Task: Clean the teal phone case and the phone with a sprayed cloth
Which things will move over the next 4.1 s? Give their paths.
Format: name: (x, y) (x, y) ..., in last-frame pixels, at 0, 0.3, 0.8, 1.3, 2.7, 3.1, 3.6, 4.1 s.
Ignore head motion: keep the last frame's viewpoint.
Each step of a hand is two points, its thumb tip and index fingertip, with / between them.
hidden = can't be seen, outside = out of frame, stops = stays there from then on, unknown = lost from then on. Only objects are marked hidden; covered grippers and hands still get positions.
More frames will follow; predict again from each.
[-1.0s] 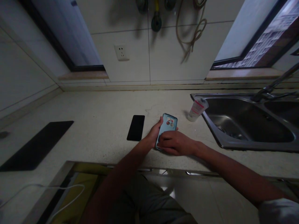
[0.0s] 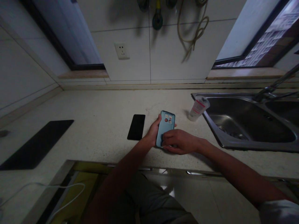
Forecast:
small white cloth: hidden hidden (164, 146) (164, 147) (163, 146) (162, 147) (162, 147) (167, 140)
right hand: (165, 149)/(164, 150) (165, 149)/(164, 150) (164, 149)/(164, 150) (163, 149)/(164, 150) (163, 149)/(163, 150) (163, 149)/(163, 150) (163, 149)/(164, 150) (166, 139)/(166, 139)

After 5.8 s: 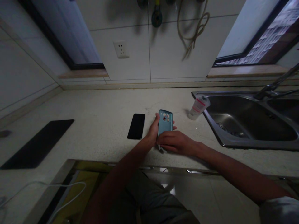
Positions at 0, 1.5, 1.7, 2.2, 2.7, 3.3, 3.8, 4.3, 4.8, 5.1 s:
teal phone case: (165, 129) (169, 136) (168, 134) (167, 130) (166, 131) (167, 133) (168, 135) stops
small white cloth: (161, 148) (167, 126) (164, 132) (164, 149) (168, 142) (169, 135) (168, 129) stops
left hand: (157, 114)/(171, 118) (163, 117)/(179, 127) (163, 116)/(176, 125) (158, 114)/(176, 120) (160, 112)/(174, 120) (164, 115)/(168, 122) (167, 121)/(168, 117) (164, 120)/(166, 116) (159, 122)/(156, 114) (158, 122)/(157, 114)
right hand: (162, 146)/(157, 145) (169, 125)/(165, 124) (166, 133)/(162, 133) (165, 149)/(165, 153) (171, 139)/(173, 140) (170, 132)/(170, 133) (171, 127)/(170, 127) (171, 126)/(169, 126) (169, 128)/(168, 129) (169, 128)/(168, 128)

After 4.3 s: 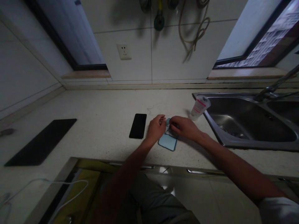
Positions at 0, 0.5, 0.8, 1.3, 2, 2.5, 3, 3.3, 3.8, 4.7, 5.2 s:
white smartphone with black screen: (138, 126) (138, 126) (138, 126) (138, 126) (140, 125) (142, 126) (151, 128) (155, 125) (163, 130) (161, 128) (166, 133)
small white cloth: (168, 128) (167, 130) (167, 130) (167, 130) (167, 130) (168, 129) (168, 128) (168, 127) (173, 120) (160, 132) (162, 119)
left hand: (166, 120)/(167, 116) (160, 122)/(158, 114) (159, 122)/(158, 114) (150, 121)/(150, 116) (151, 121)/(151, 116) (148, 121)/(140, 115) (159, 117)/(154, 117) (156, 116)/(160, 116) (160, 117)/(168, 118) (155, 114)/(163, 115) (158, 112)/(170, 115)
right hand: (172, 126)/(170, 126) (170, 128)/(169, 129) (170, 128)/(169, 128) (171, 127)/(169, 128) (171, 127)/(168, 128) (171, 125)/(169, 125) (171, 125)/(169, 125) (172, 124)/(170, 124) (178, 114)/(175, 113) (164, 142)/(159, 142) (164, 130)/(160, 123)

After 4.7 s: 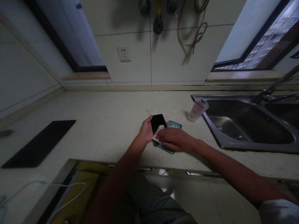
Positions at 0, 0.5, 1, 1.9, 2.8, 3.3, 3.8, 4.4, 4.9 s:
white smartphone with black screen: (160, 129) (164, 135) (163, 133) (161, 130) (164, 135) (154, 124) (157, 129) (160, 133) (162, 136)
small white cloth: (158, 134) (160, 120) (158, 127) (162, 121) (157, 122) (157, 131) (157, 121) (161, 118) (158, 119)
left hand: (153, 116)/(162, 117) (157, 114)/(169, 117) unknown
right hand: (163, 144)/(158, 144) (163, 132)/(158, 125) (160, 141)/(153, 138) (166, 130)/(161, 124) (161, 131)/(153, 130) (164, 143)/(155, 142) (164, 128)/(157, 121) (164, 125)/(158, 119) (162, 128)/(155, 118)

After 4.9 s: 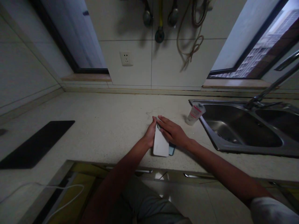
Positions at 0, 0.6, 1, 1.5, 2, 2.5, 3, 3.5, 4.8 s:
white smartphone with black screen: (162, 138) (153, 130) (151, 128) (156, 130) (161, 138) (160, 141) (153, 130) (155, 126) (154, 119)
small white cloth: (158, 121) (155, 134) (158, 133) (159, 130) (163, 120) (156, 125) (154, 134) (161, 129) (169, 126)
left hand: (155, 117)/(167, 124) (139, 116)/(154, 114) (138, 118)/(153, 115) (143, 117)/(158, 116) (156, 117)/(166, 122) (154, 116)/(168, 120) (141, 115)/(151, 116) (144, 113)/(154, 115) (160, 117)/(155, 114)
right hand: (162, 130)/(155, 120) (161, 147)/(152, 145) (163, 144)/(155, 142) (164, 135)/(158, 131) (166, 125)/(161, 119) (160, 136)/(152, 129) (159, 150)/(151, 144) (164, 139)/(159, 132) (167, 127)/(167, 121)

